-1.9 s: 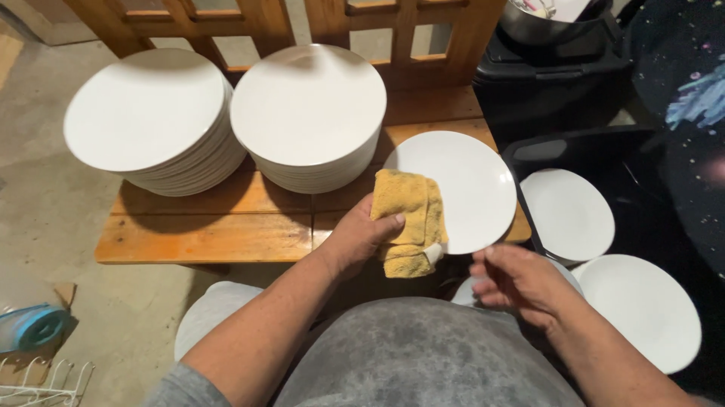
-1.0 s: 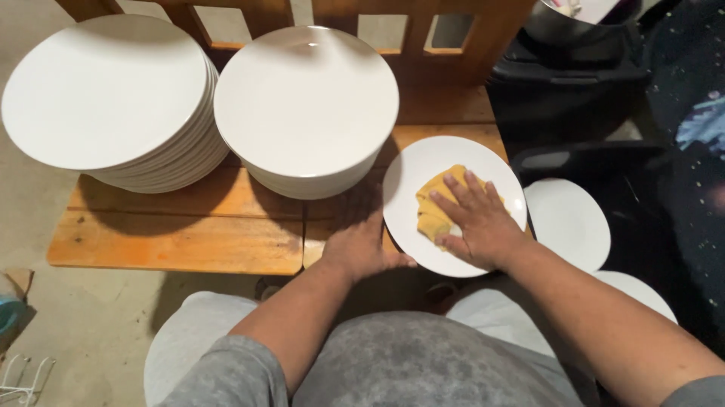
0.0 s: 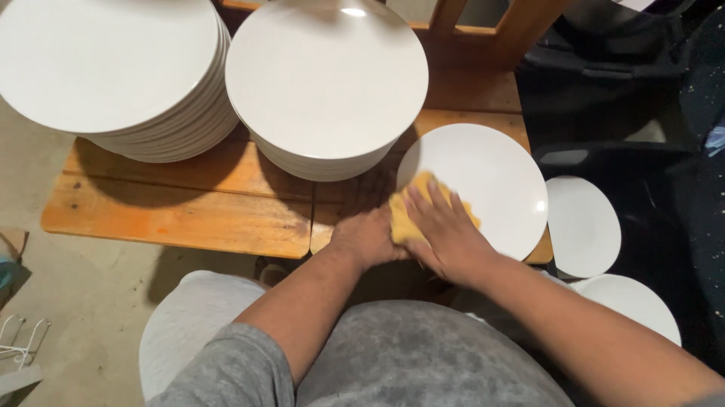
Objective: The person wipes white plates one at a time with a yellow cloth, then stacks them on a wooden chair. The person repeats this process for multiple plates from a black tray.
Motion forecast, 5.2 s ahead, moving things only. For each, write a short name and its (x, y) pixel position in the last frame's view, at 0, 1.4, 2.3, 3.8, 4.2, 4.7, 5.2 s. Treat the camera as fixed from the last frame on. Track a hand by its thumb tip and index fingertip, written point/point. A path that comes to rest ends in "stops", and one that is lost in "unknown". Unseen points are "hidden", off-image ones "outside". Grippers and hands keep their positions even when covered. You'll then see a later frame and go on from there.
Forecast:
yellow cloth: (428, 210) (475, 242) (623, 233) (594, 186) (581, 386) (601, 315) (472, 239)
white plate: (472, 197) (485, 198) (534, 156) (568, 230) (619, 258) (492, 197) (319, 114)
left hand: (416, 250)/(395, 210) (434, 263)/(420, 182) (529, 208)/(522, 183) (543, 359)/(567, 319) (529, 361)/(614, 364) (441, 370)/(394, 228) (202, 201)/(226, 168)
right hand: (408, 242)/(410, 196) (461, 275)/(454, 234) (661, 233)/(624, 198) (628, 175)/(579, 151) (663, 268)/(585, 239) (604, 269)/(568, 243) (497, 221)/(446, 226)

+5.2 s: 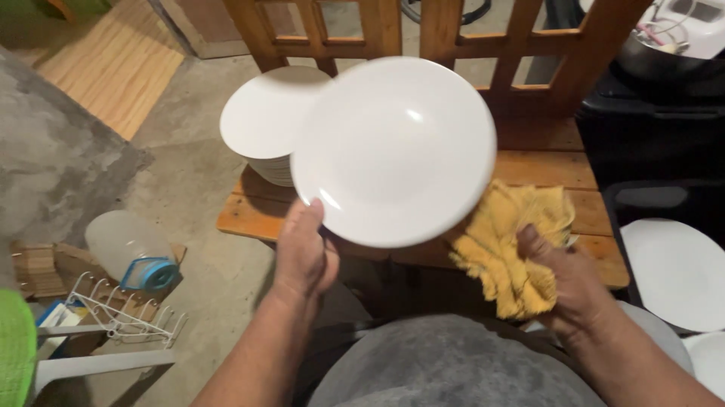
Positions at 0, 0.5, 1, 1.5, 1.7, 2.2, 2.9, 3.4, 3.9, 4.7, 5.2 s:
yellow cloth: (512, 243) (492, 260) (494, 262) (496, 260) (494, 262) (493, 262) (517, 266) (514, 245) (507, 252) (508, 245) (461, 262)
white plate: (393, 151) (275, 115) (273, 121) (274, 119) (273, 119) (276, 113) (257, 121) stops
white plate: (708, 362) (708, 362) (708, 362) (708, 362) (708, 362) (708, 362) (708, 362) (708, 362) outside outside (723, 221)
left hand: (314, 202)/(330, 183) (245, 158)/(250, 148) (241, 159)/(242, 152) (239, 158)/(249, 154) (239, 152)/(248, 149) (248, 148)/(242, 147) (513, 253)/(513, 244) (497, 240)/(489, 234) (489, 243)/(483, 242) (487, 240)/(482, 232) (451, 257)/(453, 245)
right hand: (529, 223)/(492, 236) (502, 242)/(476, 250) (504, 244)/(480, 250) (504, 244)/(482, 246) (501, 244)/(480, 246) (503, 245)/(480, 247) (543, 253)/(522, 236) (582, 230)/(582, 219) (704, 377)/(669, 379) outside (719, 286)/(692, 277)

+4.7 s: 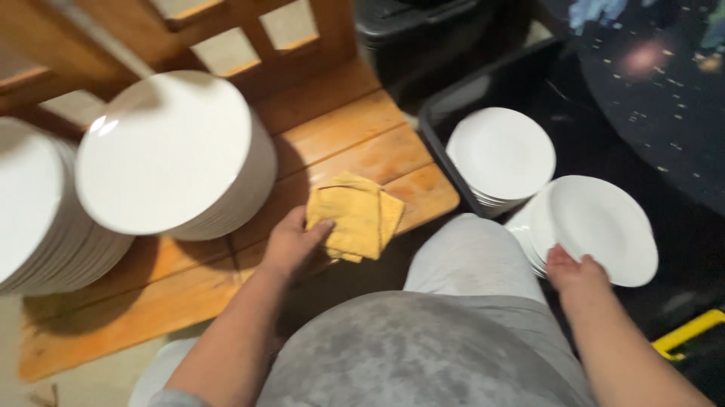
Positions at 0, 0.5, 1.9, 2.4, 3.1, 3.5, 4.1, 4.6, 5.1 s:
yellow cloth: (353, 217) (312, 260) (335, 264) (336, 212) (324, 192) (322, 213) (322, 214) (392, 177) (338, 230)
white plate: (595, 230) (497, 119) (337, 202) (346, 194) (344, 199) (346, 198) (340, 194) (354, 199) (345, 192)
left hand: (330, 223)/(327, 215) (298, 262)/(300, 245) (312, 274)/(326, 235) (313, 239)/(285, 202) (327, 261)/(293, 213) (322, 265)/(305, 238) (322, 268)/(294, 225) (332, 268)/(285, 206) (326, 260)/(288, 208)
right hand: (591, 254)/(575, 237) (521, 170)/(505, 170) (366, 256)/(359, 208) (370, 231)/(360, 186) (307, 224)/(298, 178) (305, 241)/(300, 202) (308, 244)/(296, 204) (385, 200)/(372, 159) (332, 280)/(313, 222)

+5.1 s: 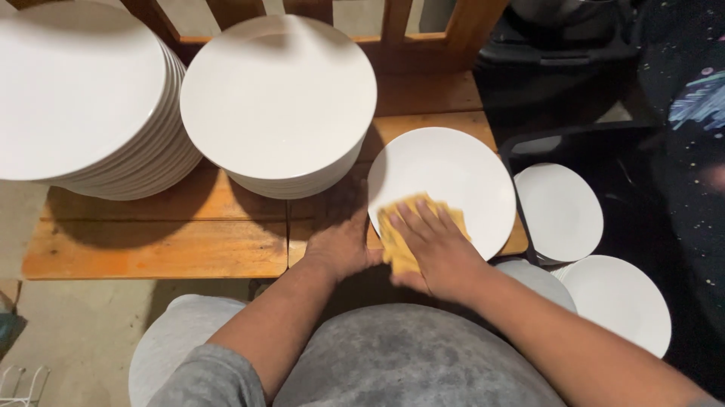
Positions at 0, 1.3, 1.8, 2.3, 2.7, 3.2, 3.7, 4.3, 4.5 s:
yellow cloth: (419, 232) (523, 232) (499, 244) (455, 208) (467, 241) (576, 340) (506, 302) (416, 266) (416, 271)
white plate: (442, 198) (495, 239) (457, 243) (466, 273) (496, 203) (494, 221) (411, 207) (116, 90) (76, 85)
left hand: (394, 257)/(364, 192) (475, 260)/(485, 233) (432, 273)/(451, 248) (465, 319)/(465, 270) (459, 346)/(505, 299) (428, 337)/(483, 322) (292, 266)/(299, 218) (61, 190)/(45, 158) (40, 174)/(12, 143)
right hand: (396, 279)/(396, 216) (503, 268)/(547, 203) (488, 286)/(515, 213) (461, 260)/(472, 176) (505, 209)/(464, 209) (600, 262)/(538, 225) (500, 230)/(461, 215) (431, 237)/(404, 237) (430, 240)/(402, 236)

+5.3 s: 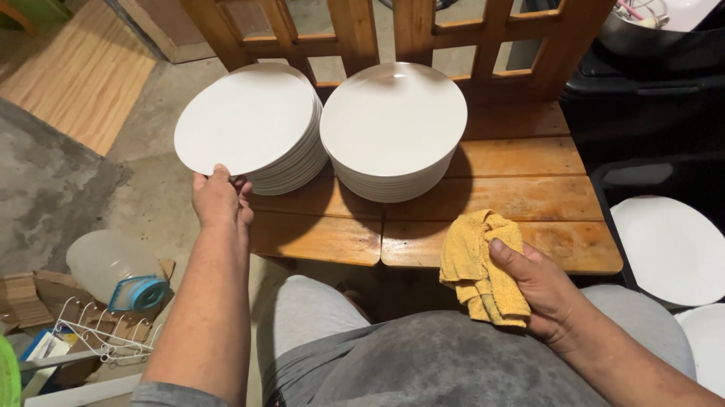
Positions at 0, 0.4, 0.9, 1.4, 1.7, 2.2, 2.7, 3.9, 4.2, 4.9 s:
yellow cloth: (485, 266) (484, 266) (487, 257) (478, 246) (459, 239) (459, 246) (457, 245) (433, 259) (438, 264) (498, 258)
white plate: (702, 345) (702, 345) (702, 345) (702, 345) (702, 345) outside outside (555, 207) (528, 216) (523, 210)
left hand: (219, 166)/(211, 153) (223, 160)/(199, 154) (371, 206)/(355, 177) (473, 228)/(471, 217) (448, 226)/(437, 232) (451, 235)/(439, 233) (450, 234)/(437, 231) (426, 245)/(427, 232) (431, 251)/(433, 236) (495, 241)/(499, 213)
right hand: (495, 240)/(473, 240) (495, 242)/(473, 245) (513, 230)/(472, 231) (508, 233)/(493, 219) (589, 229)/(585, 217) (687, 343)/(665, 347) (695, 390)/(679, 382) (585, 255)/(568, 256) (559, 261)/(545, 266) (534, 263)/(526, 228)

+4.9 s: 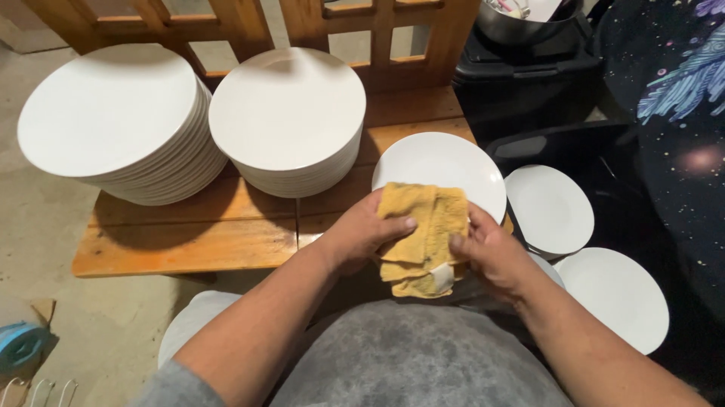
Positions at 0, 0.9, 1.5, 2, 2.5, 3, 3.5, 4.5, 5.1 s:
yellow cloth: (421, 237) (421, 171) (396, 203) (397, 211) (464, 182) (411, 214) (487, 246) (480, 194) (482, 190)
white plate: (439, 189) (433, 197) (432, 191) (427, 189) (433, 191) (438, 190) (444, 197) (454, 216) (446, 234)
left hand: (417, 221)/(419, 194) (403, 254)/(366, 179) (394, 249)/(372, 213) (392, 244)/(370, 186) (400, 248)/(371, 184) (401, 251)/(370, 179) (425, 262)/(443, 216) (441, 227)/(448, 216) (432, 249)/(444, 234)
right hand: (453, 238)/(444, 206) (394, 189)/(407, 150) (374, 219)/(379, 181) (378, 231)/(378, 196) (452, 198)/(452, 162) (392, 256)/(390, 201) (489, 249)/(482, 238) (470, 217)/(506, 162) (471, 199)/(507, 151)

